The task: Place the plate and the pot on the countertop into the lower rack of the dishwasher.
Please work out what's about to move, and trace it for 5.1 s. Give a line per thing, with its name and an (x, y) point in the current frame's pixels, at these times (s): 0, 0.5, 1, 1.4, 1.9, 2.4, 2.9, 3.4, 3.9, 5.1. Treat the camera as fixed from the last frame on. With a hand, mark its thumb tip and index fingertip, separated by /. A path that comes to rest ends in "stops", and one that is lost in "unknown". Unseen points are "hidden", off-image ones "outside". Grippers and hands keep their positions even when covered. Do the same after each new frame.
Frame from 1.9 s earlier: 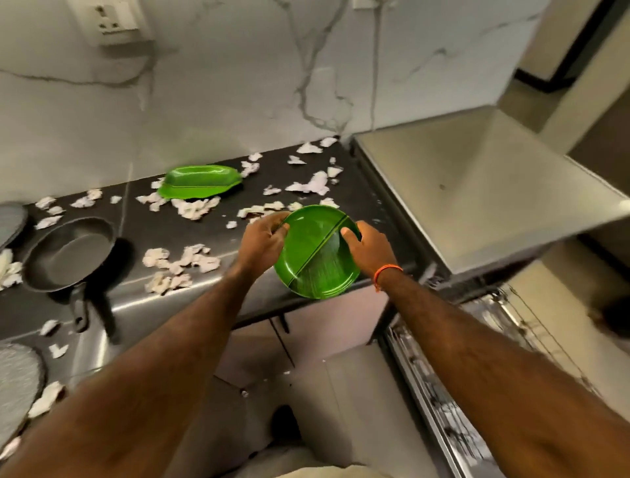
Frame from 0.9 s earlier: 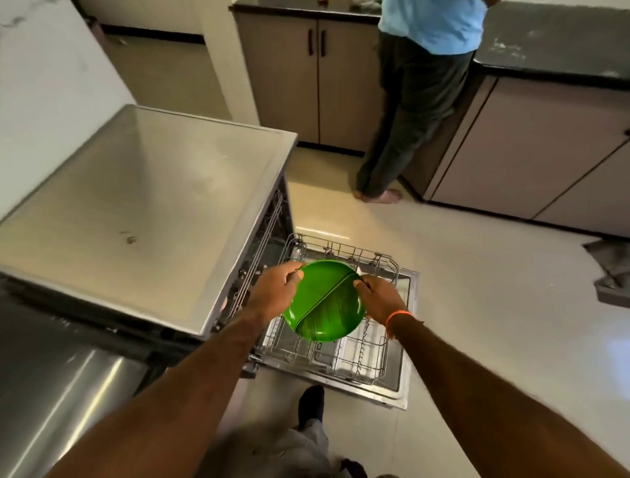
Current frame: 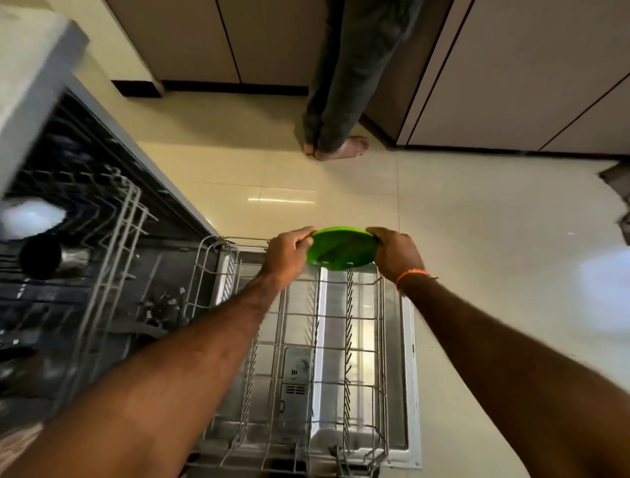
round green plate: (342, 248) (338, 261) stops
left hand: (309, 241)/(312, 229) (313, 255)/(317, 244) (312, 278)/(309, 253) (236, 387)/(231, 328) unknown
right hand: (383, 247)/(368, 232) (369, 262)/(358, 250) (362, 281)/(355, 263) (323, 378)/(307, 330) unknown

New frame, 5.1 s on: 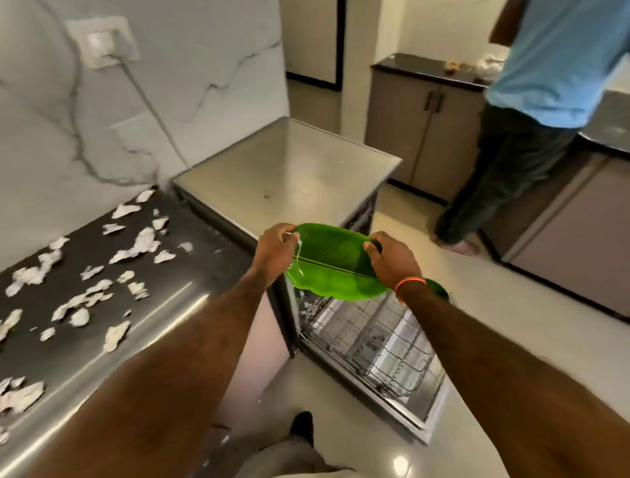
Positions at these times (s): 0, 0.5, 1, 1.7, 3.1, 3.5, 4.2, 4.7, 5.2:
green leaf-shaped plate: (335, 262) (413, 287) (429, 285) (423, 293) stops
left hand: (295, 237)/(298, 230) (394, 255)/(396, 252) (412, 267)/(417, 266) (409, 279)/(413, 278) (312, 294)/(309, 294) (172, 361)/(172, 358) outside outside outside
right hand: (367, 244)/(370, 243) (447, 280)/(444, 279) (454, 285)/(448, 282) (443, 291)/(440, 289) (337, 285)/(331, 286) (203, 333)/(198, 336) outside outside outside

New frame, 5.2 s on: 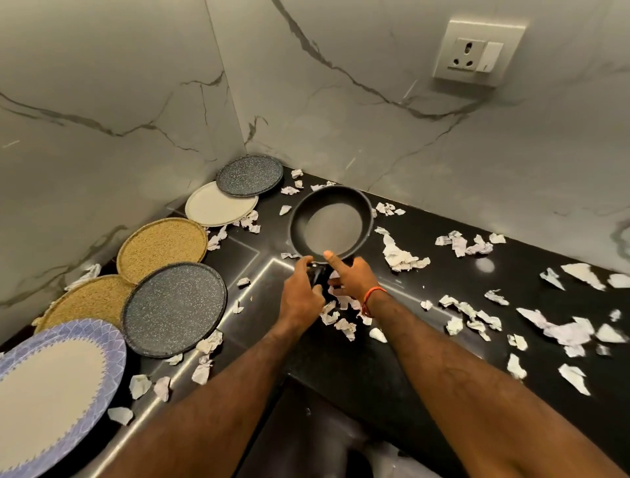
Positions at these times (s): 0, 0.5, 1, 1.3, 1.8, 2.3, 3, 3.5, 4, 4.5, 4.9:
black and blue frying pan: (331, 225) (437, 292) outside outside hidden outside outside outside outside outside outside
left hand: (318, 289)/(311, 258) (393, 297)/(388, 282) outside outside unknown
right hand: (325, 256)/(332, 264) (444, 358)/(448, 348) outside outside unknown

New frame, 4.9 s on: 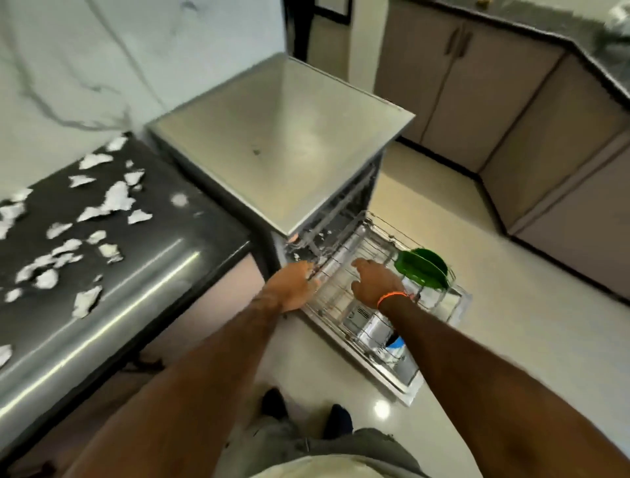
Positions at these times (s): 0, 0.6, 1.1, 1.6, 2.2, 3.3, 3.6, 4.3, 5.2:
grey speckled plate: hidden outside outside outside outside (87, 295) (241, 244) (385, 233) (385, 231)
left hand: (320, 279)/(311, 274) (21, 323)/(8, 305) outside outside outside outside (190, 222)/(195, 216) (376, 194)/(381, 189) (380, 210)/(381, 207)
right hand: (353, 282)/(354, 263) (68, 306)/(59, 296) outside outside outside (99, 246)/(114, 248) (279, 215)/(284, 220) (416, 238)/(410, 236) (408, 231)/(405, 230)

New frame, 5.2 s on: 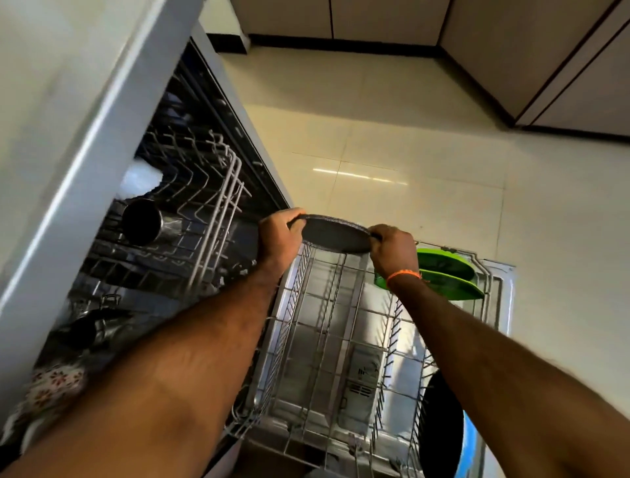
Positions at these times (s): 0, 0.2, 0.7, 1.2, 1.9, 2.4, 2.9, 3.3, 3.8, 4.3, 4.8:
grey speckled plate: (335, 235) (332, 240) (326, 235) (325, 224) stops
left hand: (302, 223)/(303, 213) (300, 232)/(302, 215) (306, 260)/(287, 226) outside unknown
right hand: (374, 241)/(367, 237) (370, 248)/(364, 246) (360, 254)/(362, 237) outside unknown

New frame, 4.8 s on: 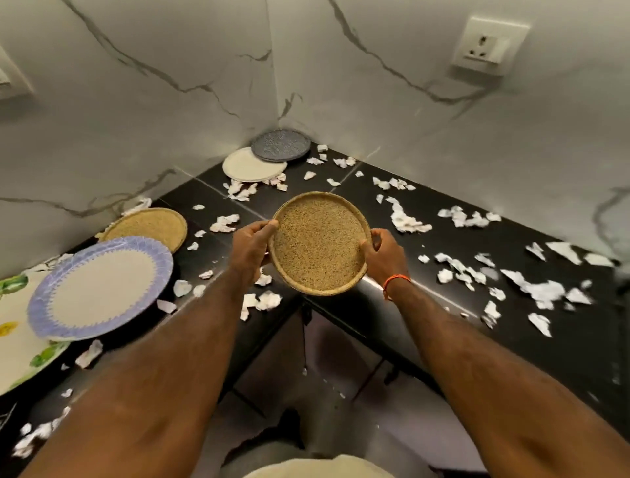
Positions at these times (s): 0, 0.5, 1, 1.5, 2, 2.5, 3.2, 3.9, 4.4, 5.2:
tan speckled plate: (320, 243) (439, 304) outside outside outside outside outside outside stops
left hand: (278, 225)/(280, 228) (401, 265)/(410, 261) (612, 461)/(617, 456) outside outside outside outside outside outside (411, 444)/(404, 441)
right hand: (363, 240)/(367, 235) (506, 311)/(505, 317) outside outside outside outside outside outside outside (478, 461)/(465, 436)

